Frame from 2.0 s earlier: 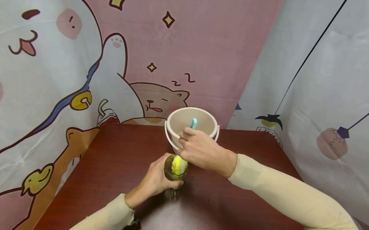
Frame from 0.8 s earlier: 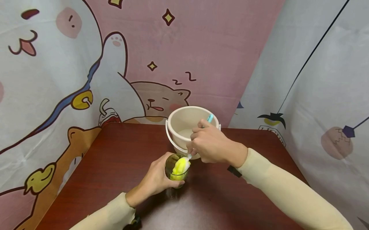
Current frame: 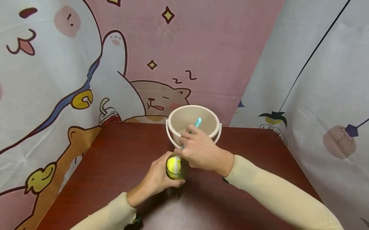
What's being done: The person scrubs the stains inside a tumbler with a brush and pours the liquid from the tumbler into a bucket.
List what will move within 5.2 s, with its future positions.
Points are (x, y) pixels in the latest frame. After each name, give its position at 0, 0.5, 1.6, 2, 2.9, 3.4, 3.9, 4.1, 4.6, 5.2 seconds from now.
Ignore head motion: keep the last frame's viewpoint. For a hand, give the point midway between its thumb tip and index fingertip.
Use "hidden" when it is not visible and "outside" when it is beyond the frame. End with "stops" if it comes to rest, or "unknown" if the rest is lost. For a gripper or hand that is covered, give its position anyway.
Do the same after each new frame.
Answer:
yellow sponge brush with blue handle: (182, 148) (182, 146) (189, 147) (191, 149) (183, 148) (184, 146) (189, 148) (190, 149) (193, 151) (192, 153)
right hand: (188, 151) (188, 148) (198, 150) (200, 152) (189, 151) (189, 148) (198, 150) (199, 151) (199, 154) (195, 157)

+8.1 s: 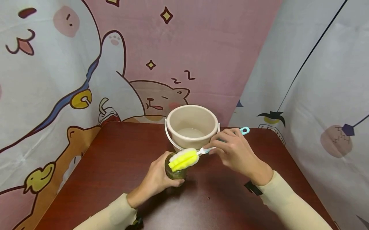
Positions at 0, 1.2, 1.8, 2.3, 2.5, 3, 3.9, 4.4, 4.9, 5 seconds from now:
yellow sponge brush with blue handle: (207, 150) (214, 154) (226, 156) (233, 161) (234, 163) (240, 164) (245, 158) (243, 160) (242, 164) (242, 164)
right hand: (212, 151) (218, 157) (229, 160) (236, 164) (237, 166) (242, 166) (250, 158) (248, 161) (246, 166) (246, 166)

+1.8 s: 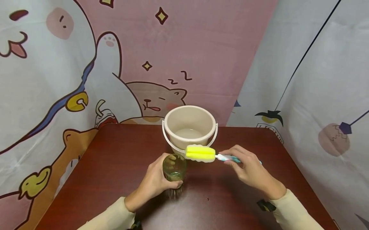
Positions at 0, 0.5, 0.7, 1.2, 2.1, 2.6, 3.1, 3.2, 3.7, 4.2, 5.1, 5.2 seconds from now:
yellow sponge brush with blue handle: (223, 158) (231, 163) (232, 164) (238, 165) (242, 158) (241, 160) (240, 165) (241, 165) (240, 166) stops
right hand: (227, 160) (234, 165) (235, 167) (240, 166) (248, 158) (247, 161) (244, 166) (244, 166) (243, 168) (242, 168) (242, 159) (241, 157)

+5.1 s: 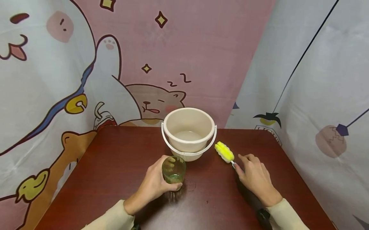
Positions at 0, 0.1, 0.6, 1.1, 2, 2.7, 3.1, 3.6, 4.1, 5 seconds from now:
green translucent tumbler: (174, 172) (174, 173) (174, 173) (174, 173) (174, 173) (174, 173) (174, 173) (174, 173) (172, 171) (160, 142)
left hand: (182, 174) (182, 174) (182, 174) (182, 174) (182, 174) (182, 174) (182, 174) (182, 174) (180, 170) (167, 138)
right hand: (241, 161) (240, 159) (233, 148) (228, 141) (216, 127) (207, 121) (207, 121) unknown

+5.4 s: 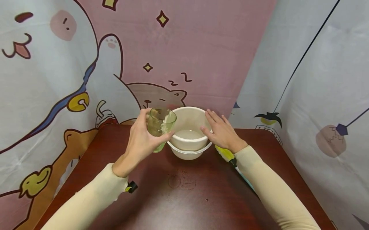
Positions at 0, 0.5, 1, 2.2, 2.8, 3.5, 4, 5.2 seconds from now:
green translucent tumbler: (160, 128) (164, 118) (166, 115) (168, 112) (170, 115) (172, 116) (172, 117) (166, 116)
left hand: (167, 122) (171, 116) (174, 115) (176, 112) (179, 115) (180, 112) (179, 116) (176, 117)

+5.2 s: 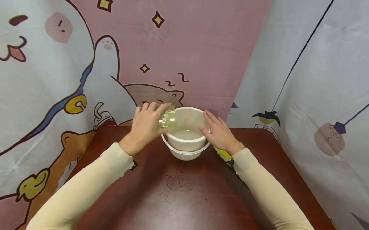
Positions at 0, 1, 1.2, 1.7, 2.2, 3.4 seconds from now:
green translucent tumbler: (164, 117) (157, 135) (157, 140) (162, 153) (167, 164) (167, 168)
left hand: (173, 117) (166, 129) (166, 134) (171, 150) (175, 162) (176, 167)

